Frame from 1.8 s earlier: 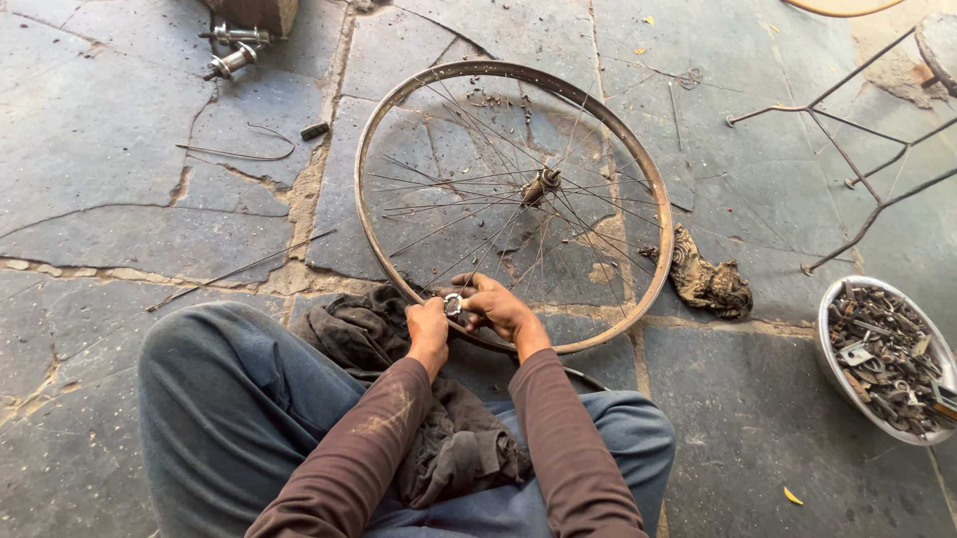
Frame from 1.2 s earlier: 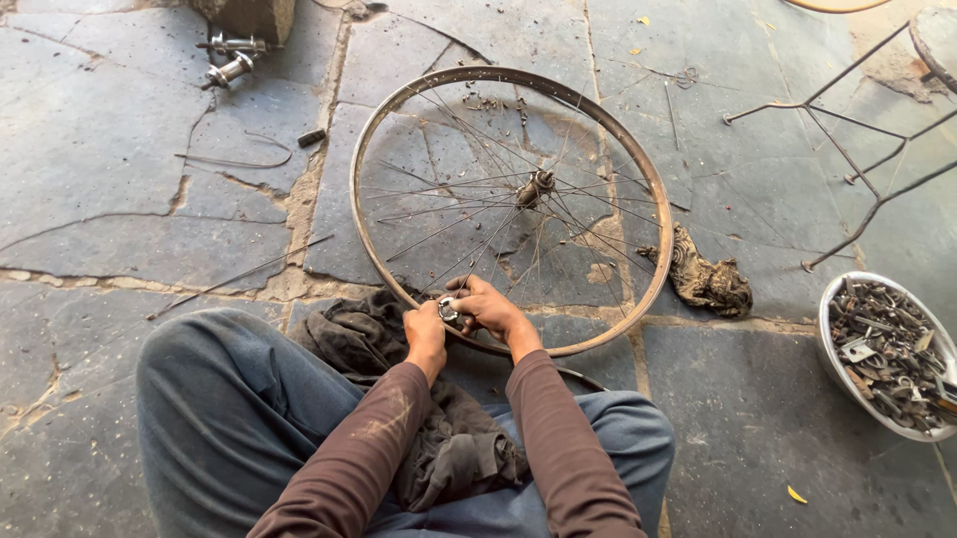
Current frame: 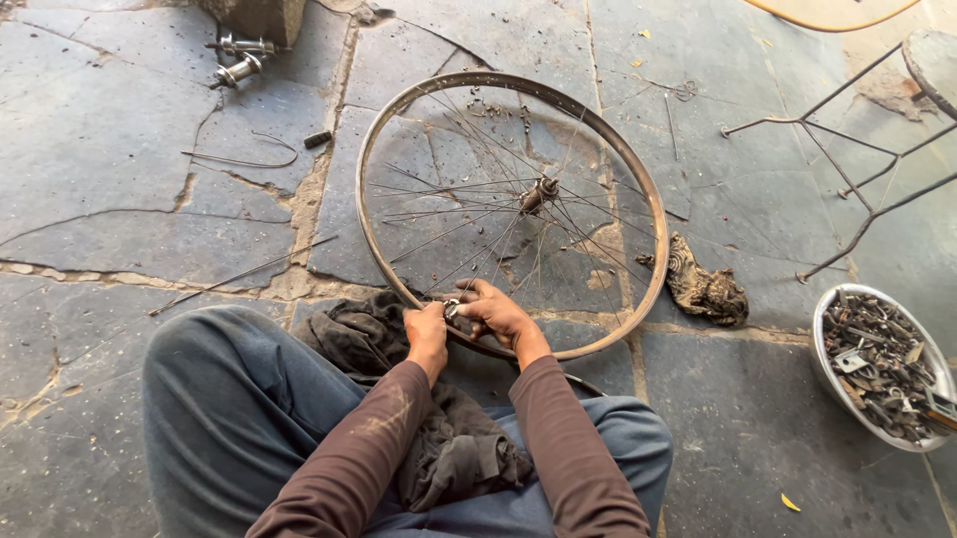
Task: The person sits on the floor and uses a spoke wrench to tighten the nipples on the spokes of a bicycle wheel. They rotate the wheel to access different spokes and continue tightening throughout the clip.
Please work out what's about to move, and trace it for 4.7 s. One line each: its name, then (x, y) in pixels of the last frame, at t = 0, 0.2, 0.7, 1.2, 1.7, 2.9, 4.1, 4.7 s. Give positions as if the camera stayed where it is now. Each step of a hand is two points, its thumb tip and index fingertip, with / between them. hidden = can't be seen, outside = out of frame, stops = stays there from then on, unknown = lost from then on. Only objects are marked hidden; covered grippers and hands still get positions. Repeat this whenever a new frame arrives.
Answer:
right hand: (462, 306)/(459, 287) (456, 308)/(452, 285) (447, 299)/(459, 295) (460, 310)/(450, 285) (448, 293)/(457, 287) (467, 312)/(454, 288) (452, 297)/(457, 287) (453, 304)/(459, 292)

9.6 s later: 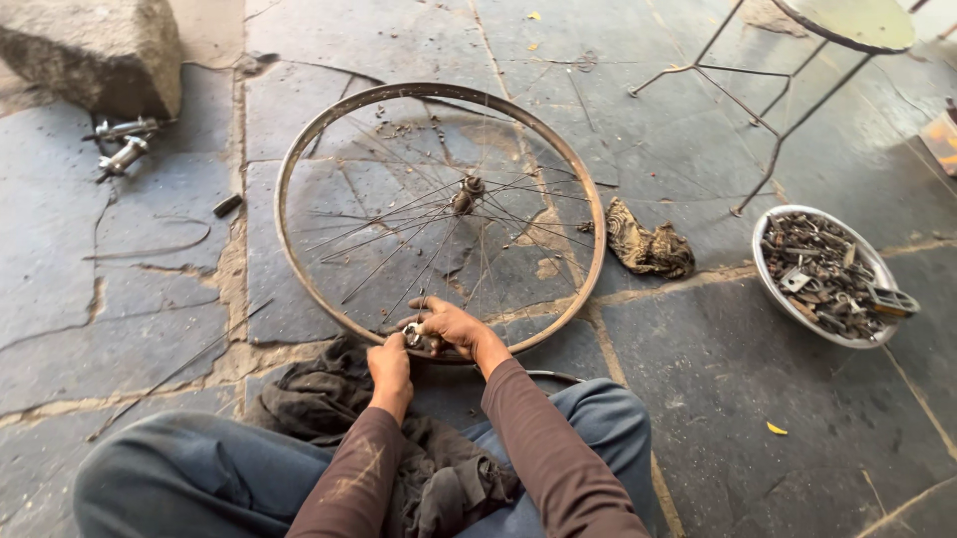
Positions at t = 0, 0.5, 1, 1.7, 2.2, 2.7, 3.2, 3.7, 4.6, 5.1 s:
rusty spoked bicycle wheel: (441, 221) (438, 224) (428, 223) (408, 220) (417, 221) (435, 226) (441, 226) (446, 225) stops
round silver spoke wrench: (414, 336) (411, 337) (404, 341) (393, 345) (393, 339) (409, 339) (413, 333) (421, 333) stops
left hand: (400, 330)/(409, 333) (395, 331)/(405, 337) (385, 329)/(402, 336) (366, 327)/(381, 334) (380, 333)/(391, 337) (390, 325)/(402, 334) (386, 315)/(407, 327) (393, 315)/(408, 337) (393, 315)/(412, 337) (395, 313)/(415, 341)
right hand: (419, 329)/(412, 306) (414, 330)/(408, 312) (399, 325)/(417, 314) (387, 330)/(389, 321) (390, 328)/(390, 306) (402, 329)/(406, 310) (417, 329)/(412, 312) (418, 324)/(416, 311) (417, 325)/(423, 308) (432, 321)/(425, 318)

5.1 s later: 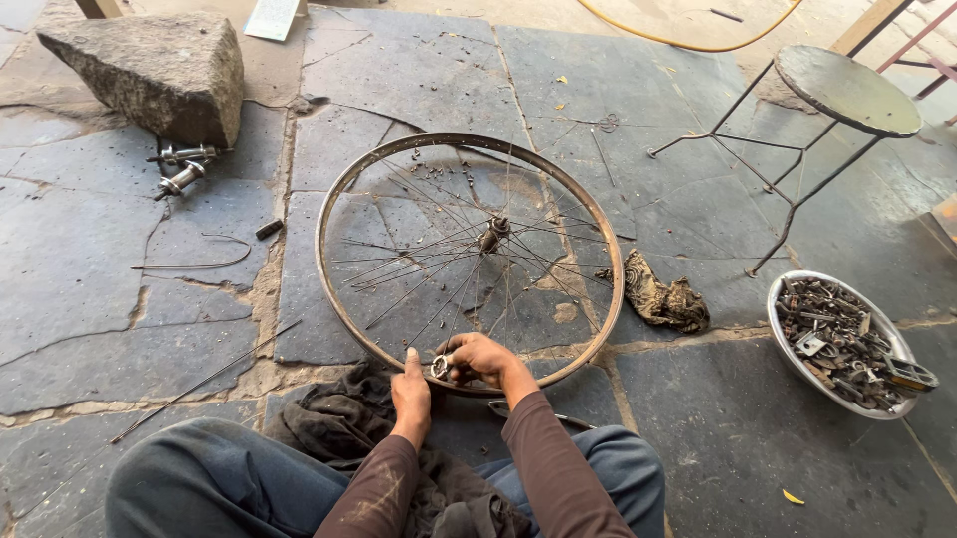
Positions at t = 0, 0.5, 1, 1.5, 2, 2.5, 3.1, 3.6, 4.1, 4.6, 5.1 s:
left hand: (410, 346)/(426, 375) (408, 347)/(423, 375) (410, 346)/(424, 368) (412, 347)/(425, 373) (413, 347)/(425, 374) (412, 345)/(424, 372) (413, 345)/(425, 373) (411, 346)/(423, 370) (411, 341)/(427, 363) (418, 357)/(404, 347) (426, 364)/(409, 354)
right hand: (446, 356)/(438, 353) (443, 358)/(438, 354) (441, 354)/(436, 342) (431, 350)/(439, 351) (430, 357)/(439, 354) (426, 354)/(440, 350) (427, 351)/(444, 345) (426, 354)/(437, 349) stops

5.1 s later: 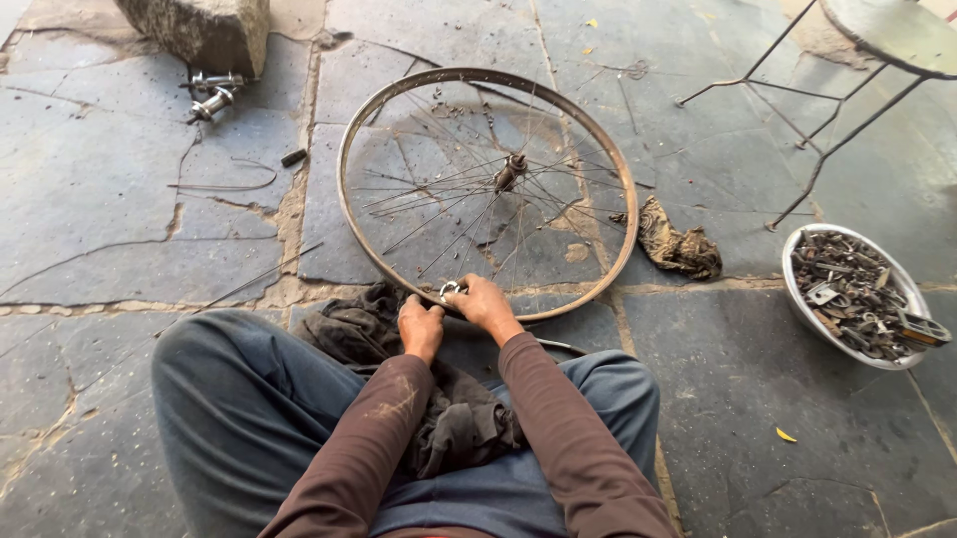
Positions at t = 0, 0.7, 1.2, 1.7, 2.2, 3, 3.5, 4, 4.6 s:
left hand: (440, 302)/(424, 292) (442, 304)/(430, 299) (444, 309)/(431, 304) (441, 314)/(429, 307) (446, 314)/(433, 307) (445, 312)/(435, 311) (436, 310)/(421, 300) (434, 314)/(422, 309) (436, 312)/(424, 310)
right hand: (447, 296)/(461, 285) (451, 290)/(460, 285) (449, 287)/(465, 270) (452, 291)/(458, 265) (445, 283)/(457, 277) (468, 275)/(468, 275) (461, 286)/(461, 278) (458, 296)/(459, 276) (453, 285)/(461, 285)

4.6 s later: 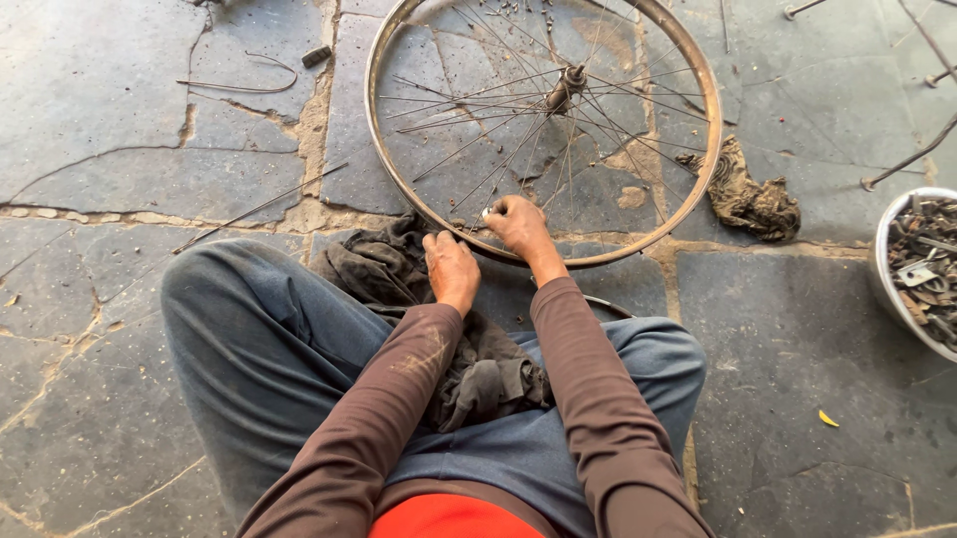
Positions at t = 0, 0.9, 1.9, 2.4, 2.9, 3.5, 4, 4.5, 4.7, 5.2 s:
round silver spoke wrench: (489, 214) (536, 206) (535, 195) (552, 194) (525, 230) (514, 242) (528, 206) (545, 202) (539, 197) (513, 228)
left hand: (464, 243)/(452, 240) (467, 238)/(456, 227) (469, 230)/(455, 230) (462, 229)/(449, 230) (484, 230)/(465, 230) (485, 232)/(464, 230) (470, 224)/(448, 223) (491, 242)/(476, 231) (488, 234)/(484, 231) (497, 247)/(495, 241)
right hand: (486, 216)/(493, 216) (538, 197)/(542, 192) (543, 190)/(537, 186) (547, 189)/(539, 180) (532, 228)/(525, 219) (502, 229)/(523, 240) (527, 197)/(537, 211) (548, 197)/(542, 195) (543, 192)/(537, 188) (521, 223)/(514, 219)

